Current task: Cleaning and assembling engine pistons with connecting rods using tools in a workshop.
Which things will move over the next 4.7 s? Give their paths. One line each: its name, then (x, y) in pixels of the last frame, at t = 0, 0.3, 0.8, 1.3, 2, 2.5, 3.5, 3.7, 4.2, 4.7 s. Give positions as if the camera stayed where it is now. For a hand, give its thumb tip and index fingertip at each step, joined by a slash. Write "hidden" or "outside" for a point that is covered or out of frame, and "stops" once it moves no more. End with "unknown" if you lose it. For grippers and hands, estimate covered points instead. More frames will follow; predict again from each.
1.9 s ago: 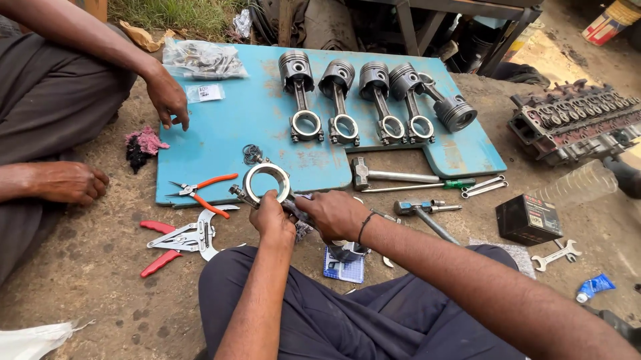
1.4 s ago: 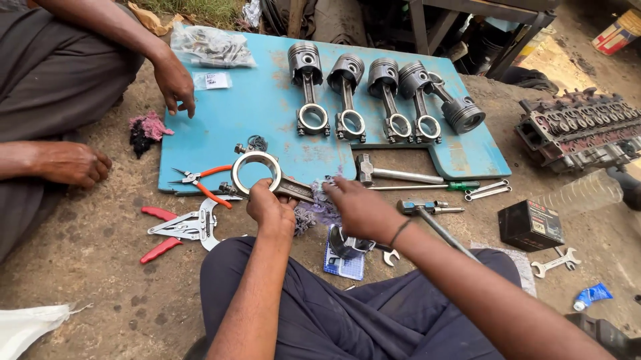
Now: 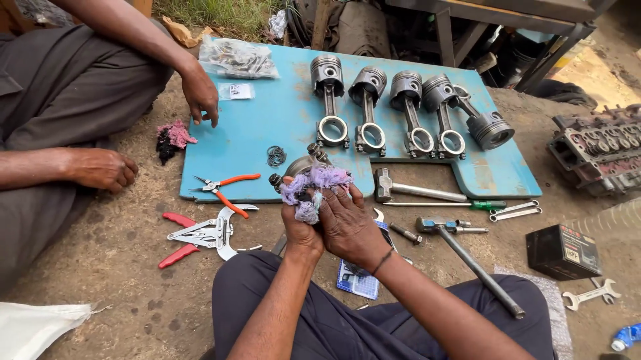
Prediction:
steel connecting rod: (309, 172) (319, 176) (343, 195) (332, 209) (311, 193) (302, 193) (349, 210) (363, 211) (359, 207) (386, 190)
large purple and pink cotton rag: (314, 190) (306, 184) (343, 182) (425, 244) (453, 244) (414, 221) (323, 160) stops
left hand: (282, 185)/(308, 178) (270, 188)/(307, 173) (309, 186)/(350, 197) (306, 194)/(343, 204) (262, 182)/(323, 177) (265, 175)/(312, 184) (371, 195)/(363, 180) (386, 207)/(378, 193) (391, 214)/(375, 205) (405, 176)/(391, 183)
right hand: (329, 217)/(317, 194) (315, 214)/(309, 195) (345, 187)/(335, 175) (441, 273)/(421, 259) (479, 242)/(450, 226) (430, 207)/(411, 200) (375, 239)/(343, 250) (386, 238)/(356, 257) (343, 262)/(366, 241) (434, 257)/(435, 248)

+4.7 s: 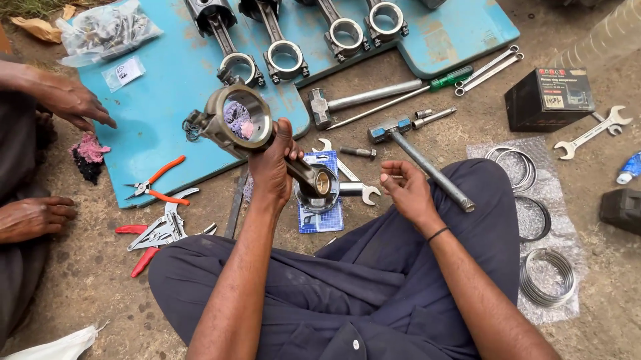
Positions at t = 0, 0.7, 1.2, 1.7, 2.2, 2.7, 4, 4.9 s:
steel connecting rod: (272, 148) (309, 151) (277, 156) (279, 161) (262, 163) (308, 154) (314, 163) (295, 161)
metal piston: (317, 190) (317, 190) (317, 190) (331, 185) (346, 181) (348, 191) (337, 190) (330, 190)
shiny piston pin: (351, 189) (351, 189) (351, 189) (363, 177) (375, 164) (377, 180) (358, 179) (354, 186)
hammer with blue head and metal handle: (421, 160) (421, 160) (421, 160) (421, 160) (421, 160) (421, 160) (431, 200) (413, 221)
left hand: (283, 125)/(281, 134) (339, 143)/(330, 151) (292, 140)/(290, 148) (291, 142)/(295, 148) (261, 140)/(277, 153) (335, 148)/(324, 158) (348, 161)/(333, 174) (328, 155)/(319, 167)
right hand: (381, 179)/(384, 168) (354, 145)/(340, 159) (357, 129)/(330, 152) (324, 156)/(334, 159) (389, 120)/(382, 147) (408, 149)/(388, 172) (411, 192)/(406, 190) (399, 218)/(396, 211)

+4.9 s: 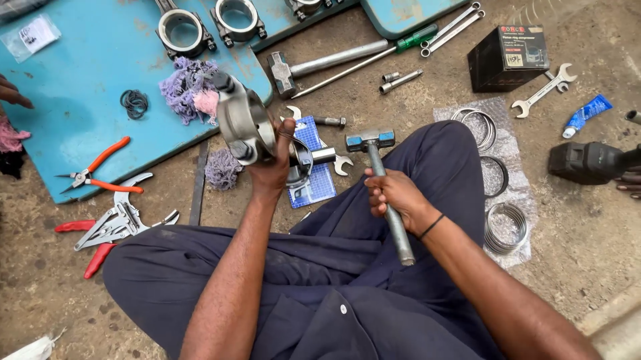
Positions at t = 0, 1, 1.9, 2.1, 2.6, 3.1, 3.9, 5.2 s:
steel connecting rod: (256, 134) (269, 133) (256, 123) (250, 119) (225, 123) (205, 118) (201, 123) (209, 144)
metal piston: (297, 162) (303, 162) (299, 158) (296, 163) (272, 160) (253, 159) (243, 174) (269, 182)
shiny piston pin: (322, 156) (324, 153) (321, 141) (313, 149) (298, 144) (280, 140) (267, 156) (287, 162)
hammer with blue head and metal handle: (384, 185) (372, 198) (385, 189) (350, 187) (367, 188) (449, 147) (343, 196) (354, 208)
left hand: (291, 125)/(283, 139) (301, 128)/(292, 144) (301, 123)/(278, 94) (293, 125)/(269, 94) (265, 116)/(228, 89) (247, 112)/(211, 88) (249, 120)/(220, 98) (250, 133)/(227, 127)
right hand: (370, 184)/(366, 177) (357, 197)/(354, 185) (365, 196)/(361, 174) (331, 197)/(322, 174) (364, 188)/(365, 171) (432, 156)/(435, 140) (339, 199)/(340, 184) (342, 219)/(345, 206)

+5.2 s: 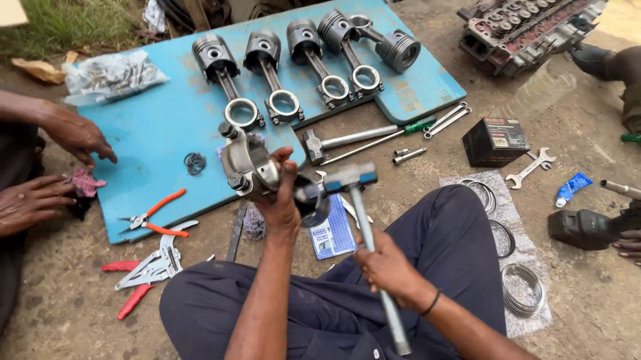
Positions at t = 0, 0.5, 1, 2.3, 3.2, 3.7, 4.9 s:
steel connecting rod: (258, 172) (257, 158) (243, 167) (236, 167) (226, 171) (214, 167) (219, 172)
metal piston: (309, 202) (298, 199) (291, 194) (298, 186) (299, 185) (269, 189) (294, 189)
shiny piston pin: (322, 190) hidden hidden hidden hidden hidden (301, 178)
hammer with blue head and metal handle: (369, 242) (435, 199) (417, 209) (394, 204) (391, 213) (364, 274) (354, 270)
large hex bolt: (346, 178) (346, 178) (346, 178) (346, 178) (346, 178) (346, 178) (323, 171)
left hand: (293, 165)/(273, 160) (296, 155)/(260, 132) (278, 155)/(232, 134) (251, 146)/(243, 136) (230, 146)/(233, 138) (237, 148)/(224, 140) (213, 153)/(229, 157)
right hand: (357, 254)/(359, 242) (413, 210)/(418, 196) (402, 210)/(399, 203) (377, 218)/(378, 210) (379, 225)/(375, 218) (357, 280)/(362, 286) (335, 171)/(330, 152)

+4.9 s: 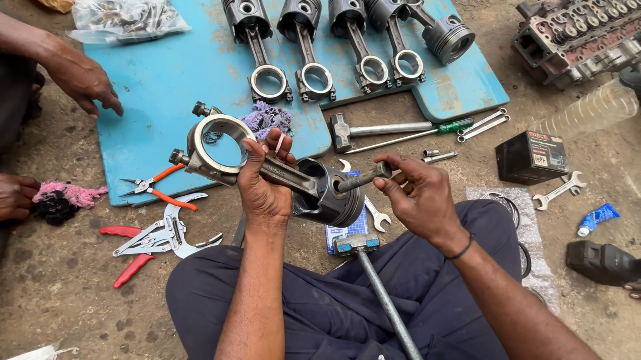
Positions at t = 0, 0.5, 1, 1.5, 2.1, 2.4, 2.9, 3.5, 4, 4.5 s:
steel connecting rod: (250, 162) (247, 165) (244, 165) (244, 161) (242, 163) (253, 163) (266, 164) (230, 162) (164, 179) (168, 175)
metal piston: (330, 194) (327, 194) (316, 195) (318, 195) (325, 191) (324, 193) (317, 198) (290, 194) (238, 197) (246, 193)
hammer with blue head and metal handle: (379, 287) (379, 287) (413, 265) (384, 242) (442, 216) (427, 216) (380, 219) stops
large hex bolt: (365, 178) (338, 185) (326, 183) (330, 181) (335, 179) (337, 188) (337, 197) (369, 181) (368, 211) (368, 211)
small grey-purple thread wad: hidden hidden hidden hidden hidden hidden hidden hidden (280, 207) (298, 196)
left hand: (247, 141)/(263, 146) (236, 142)/(256, 148) (244, 141)/(255, 137) (245, 141)/(256, 137) (237, 144)/(255, 138) (260, 145)/(268, 135) (288, 153)/(287, 145) (256, 145)/(251, 141) (180, 150)/(173, 146) (177, 149)/(178, 145)
right hand: (379, 181)/(377, 159) (375, 230)/(392, 208) (402, 264)/(402, 267) (369, 255)/(374, 252) (431, 220)/(426, 219) (415, 215)/(414, 216) (338, 203)/(335, 187) (391, 178)/(387, 167) (295, 212)/(286, 189) (290, 197)/(299, 195)

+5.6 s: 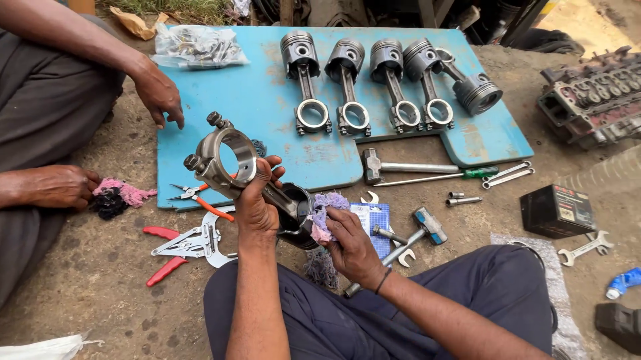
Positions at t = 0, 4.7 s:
steel connecting rod: (252, 182) (331, 133)
large purple and pink cotton rag: (327, 214) (506, 306)
metal piston: (301, 217) (338, 161)
left hand: (264, 163)/(264, 160) (346, 139)/(340, 131)
right hand: (328, 240)/(326, 220) (518, 299)/(535, 301)

